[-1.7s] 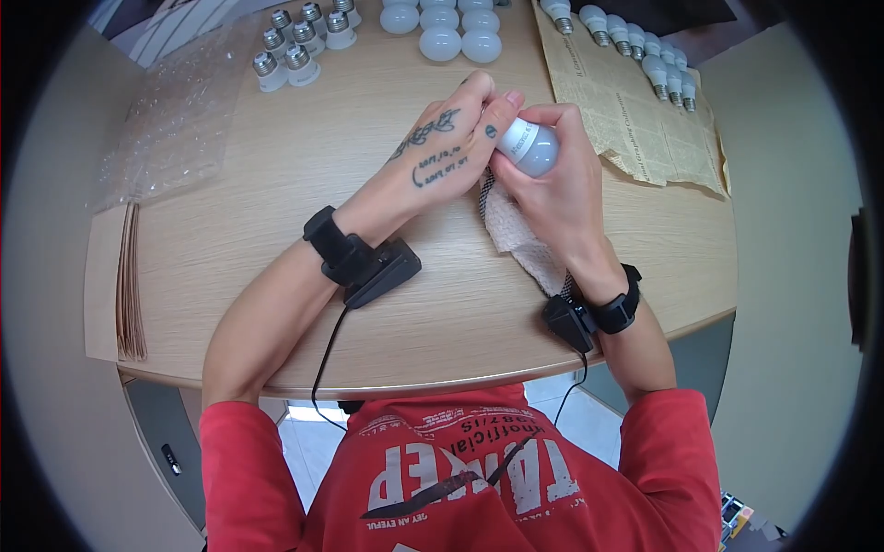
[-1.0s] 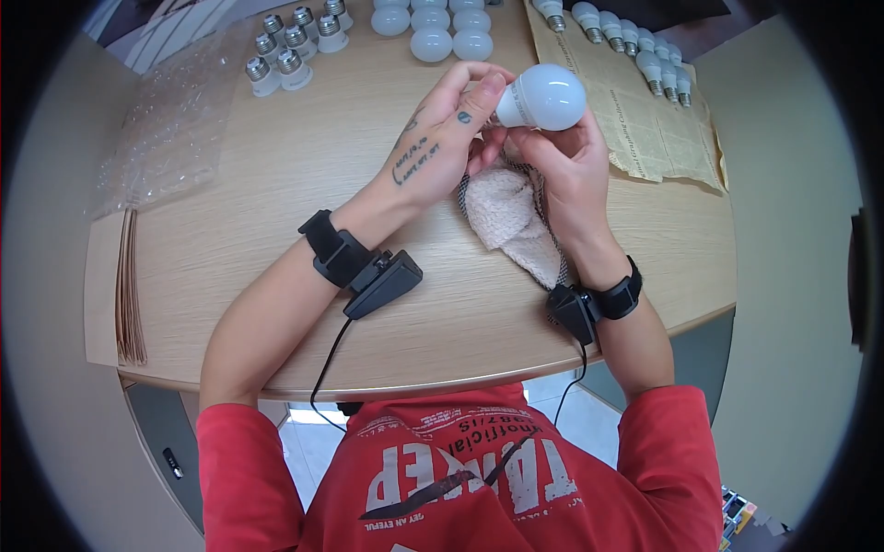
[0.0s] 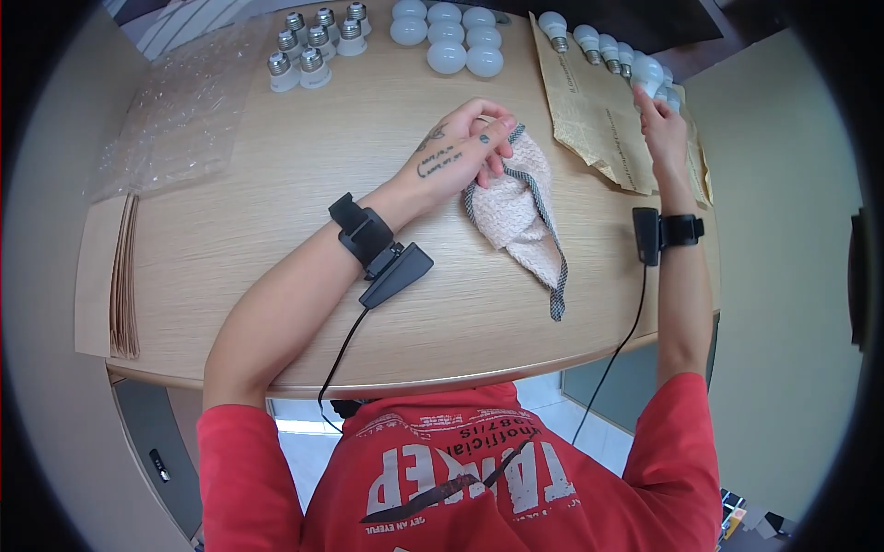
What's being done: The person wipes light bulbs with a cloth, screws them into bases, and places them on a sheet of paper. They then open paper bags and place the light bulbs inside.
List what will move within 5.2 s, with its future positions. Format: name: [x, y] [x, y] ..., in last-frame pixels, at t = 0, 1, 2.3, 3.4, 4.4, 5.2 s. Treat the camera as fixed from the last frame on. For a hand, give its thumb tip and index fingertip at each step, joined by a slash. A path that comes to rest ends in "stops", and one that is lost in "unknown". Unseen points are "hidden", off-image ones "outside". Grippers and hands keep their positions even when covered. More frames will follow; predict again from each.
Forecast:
white light bulb: [646, 77] [630, 86] stops
pink cloth with checkered trim: [517, 211] [517, 211] [515, 211] [542, 175] stops
left hand: [514, 120]/[513, 124] [516, 140]/[516, 131] [506, 131]/[510, 121] [334, 60]/[314, 45] [353, 56]/[328, 40] [444, 82]/[452, 49]
right hand: [637, 91]/[636, 109] [627, 104]/[640, 103] [507, 177]/[538, 165] [599, 121]/[580, 124] [602, 122]/[576, 113] [593, 126]/[571, 120]

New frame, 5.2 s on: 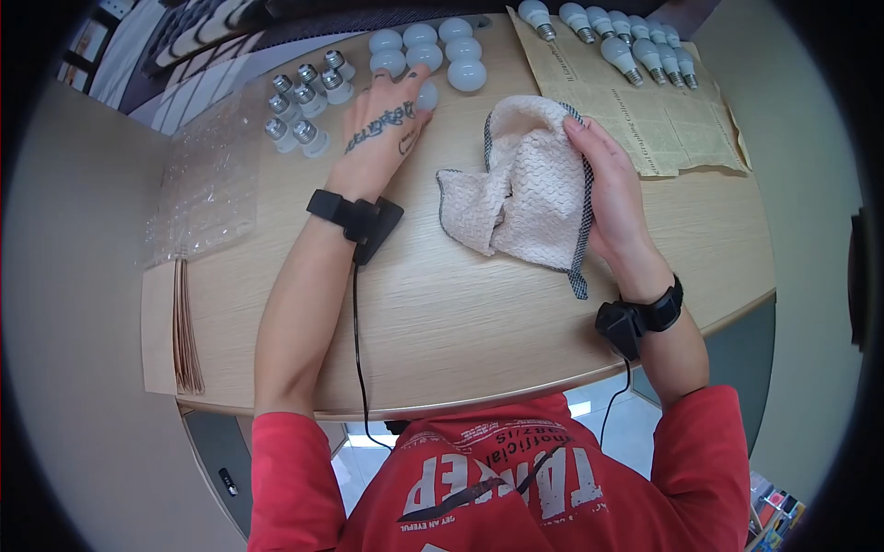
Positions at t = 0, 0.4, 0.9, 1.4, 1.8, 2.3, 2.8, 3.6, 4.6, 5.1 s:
pink cloth with checkered trim: [529, 186] [522, 187] [525, 201] [527, 231] [528, 211] [525, 220] [538, 222] [541, 229] [497, 248] [497, 248]
frosted bulb dome: [424, 95] [460, 118] [491, 157] [513, 164] [529, 170] [534, 168] [539, 167] [546, 166] [518, 165] [513, 166]
left hand: [424, 111]/[422, 76] [470, 139]/[463, 92] [505, 186]/[485, 110] [515, 214]/[523, 128] [519, 192]/[491, 149] [530, 189]/[507, 173] [534, 195]/[538, 180] [537, 207]/[540, 193] [517, 174]/[505, 178] [370, 98]/[344, 72]
right hand: [572, 122]/[549, 121] [574, 120]/[551, 118] [549, 137]/[522, 144] [505, 173]/[492, 163] [531, 148]/[516, 150] [551, 134]/[531, 141] [540, 144]/[533, 135] [559, 131]/[538, 146] [489, 201]/[498, 129] [490, 199]/[499, 135]

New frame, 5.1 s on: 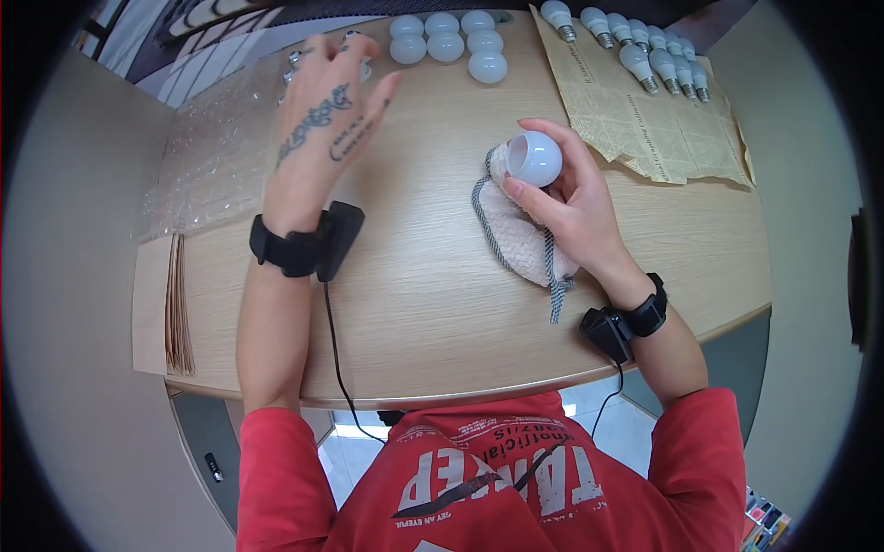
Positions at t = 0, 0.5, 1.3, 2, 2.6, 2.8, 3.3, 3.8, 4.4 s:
frosted bulb dome: [533, 159] [534, 160] [537, 155] [554, 165] [552, 163] [557, 156] [571, 123] [606, 49] [602, 54]
white bulb base with metal screw: hidden hidden [494, 135] [522, 156] [519, 155] [524, 151] [543, 136] [569, 79] [604, 68]
left hand: [395, 78]/[370, 50] [347, 111]/[330, 90] [493, 102]/[478, 125] [516, 118]/[503, 141] [517, 119]/[501, 142] [517, 120]/[511, 147] [532, 129]/[528, 136] [504, 124]/[507, 134] [508, 142]/[512, 147]
right hand: [511, 188]/[523, 127] [510, 189]/[523, 128] [513, 178]/[525, 125] [507, 191]/[533, 128] [511, 186]/[534, 129] [516, 176]/[539, 115] [537, 155]/[562, 107] [600, 85]/[597, 86] [618, 77]/[636, 73]

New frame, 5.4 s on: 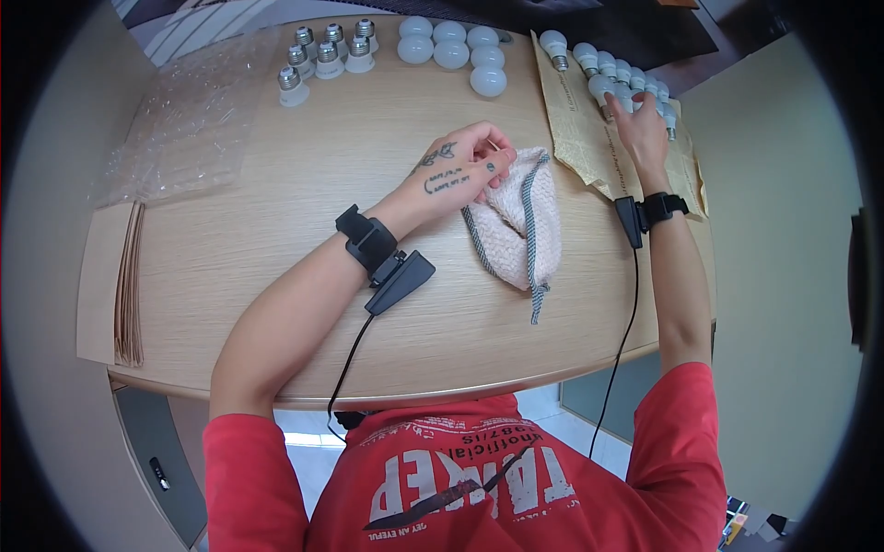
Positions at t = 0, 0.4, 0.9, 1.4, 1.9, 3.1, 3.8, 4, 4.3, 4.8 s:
pink cloth with checkered trim: [517, 225] [517, 225] [516, 218] [530, 201] [524, 215] [548, 194] [544, 190] [548, 184] [563, 200] [533, 225]
frosted bulb dome: [488, 80] [488, 80] [488, 80] [488, 80] [488, 80] [488, 80] [483, 100] [489, 95] [555, 140] hidden
left hand: [510, 156]/[509, 158] [509, 153]/[507, 156] [510, 151]/[508, 155] [521, 146]/[514, 147] [541, 126]/[535, 134] [483, 92]/[486, 58] [486, 113]/[484, 77] [499, 113]/[491, 72] [561, 166]/[570, 121] [520, 199]/[537, 130]
right hand: [609, 96]/[639, 100] [524, 167]/[565, 196] [534, 166]/[537, 189] [582, 142]/[554, 138] [540, 176]/[504, 172] [595, 156]/[547, 144] [590, 152]/[544, 140] [591, 149]/[548, 134] [593, 146]/[541, 132] [526, 170]/[500, 160]

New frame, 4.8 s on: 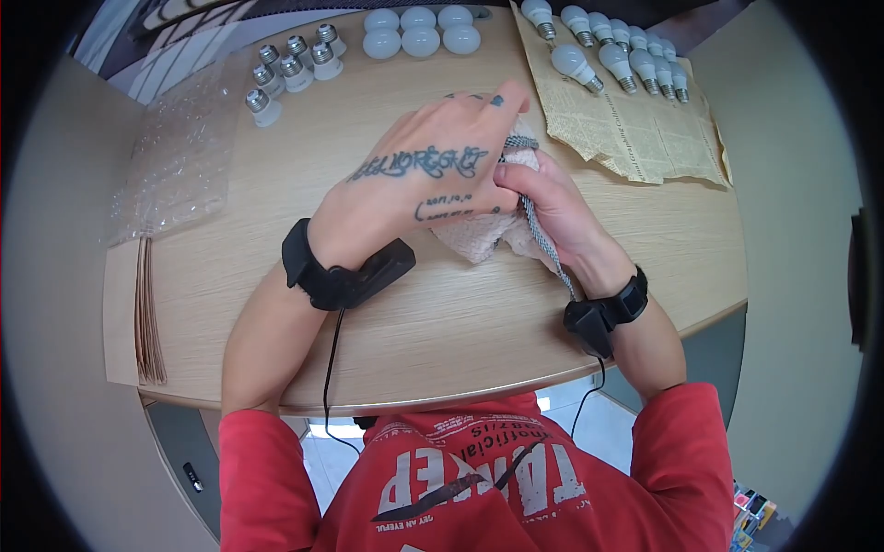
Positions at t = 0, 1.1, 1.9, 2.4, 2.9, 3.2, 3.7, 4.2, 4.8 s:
pink cloth with checkered trim: [511, 221] [523, 210] [514, 219] [503, 172] [491, 229] [474, 225] stops
frosted bulb dome: hidden [548, 146] [539, 140] [537, 142] [535, 143] [509, 93] [512, 103] [524, 137] [525, 145]
left hand: [496, 192]/[506, 110] [552, 173]/[540, 166] [542, 165]/[533, 162] [519, 143]/[507, 144] [539, 147]/[528, 152] [509, 92]/[503, 94] [510, 96]/[510, 103] [437, 68]/[399, 68] [275, 90]/[249, 95]
right hand: [495, 159]/[469, 151] [559, 114]/[526, 123] [548, 114]/[516, 129] [545, 114]/[506, 111] [549, 114]/[511, 122] [486, 171]/[478, 161] [514, 138]/[528, 100] [504, 146]/[512, 105] [504, 149]/[509, 115]

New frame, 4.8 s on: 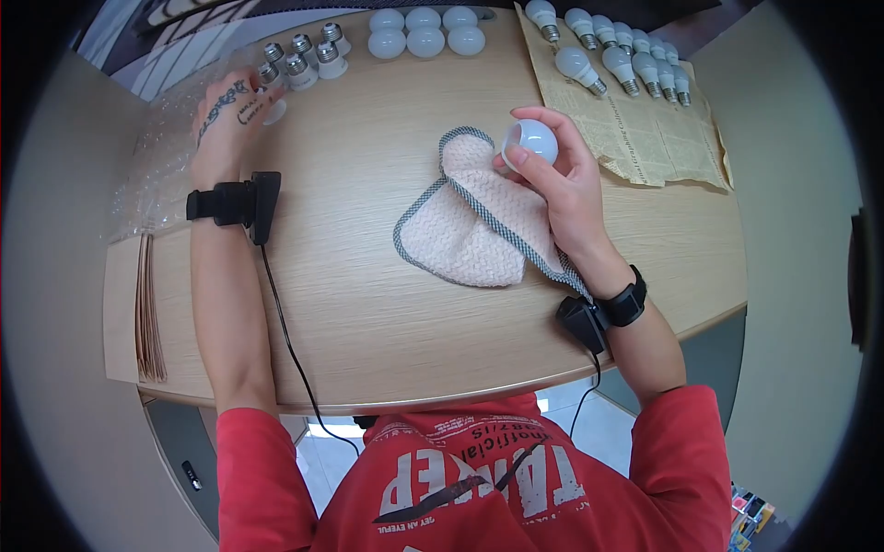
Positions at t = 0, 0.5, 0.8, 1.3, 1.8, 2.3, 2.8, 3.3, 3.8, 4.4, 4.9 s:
frosted bulb dome: [530, 146] [526, 146] [527, 146] [535, 143] [542, 141] [546, 148] [553, 151] [558, 148] [549, 148] [572, 111] [572, 83]
white bulb base with metal screw: [271, 109] [327, 88] [422, 90] [497, 125] [506, 130] [512, 140] [521, 146] [526, 144] [516, 143] [533, 131] [592, 94]
left hand: [280, 88]/[254, 93] [334, 74]/[300, 72] [421, 73]/[402, 72] [494, 108]/[476, 112] [498, 110]/[485, 118] [515, 114]/[497, 132] [527, 118]/[500, 137] [535, 115]/[504, 140] [520, 111]/[502, 135] [503, 117]/[506, 140] [512, 142]/[512, 154]
right hand: [510, 150]/[515, 116] [505, 153]/[510, 121] [503, 154]/[511, 121] [506, 152]/[520, 115] [514, 149]/[525, 105] [499, 166]/[525, 108] [503, 169]/[530, 116] [508, 166]/[552, 106] [507, 166]/[547, 105] [535, 126]/[570, 89] [568, 101]/[584, 65]

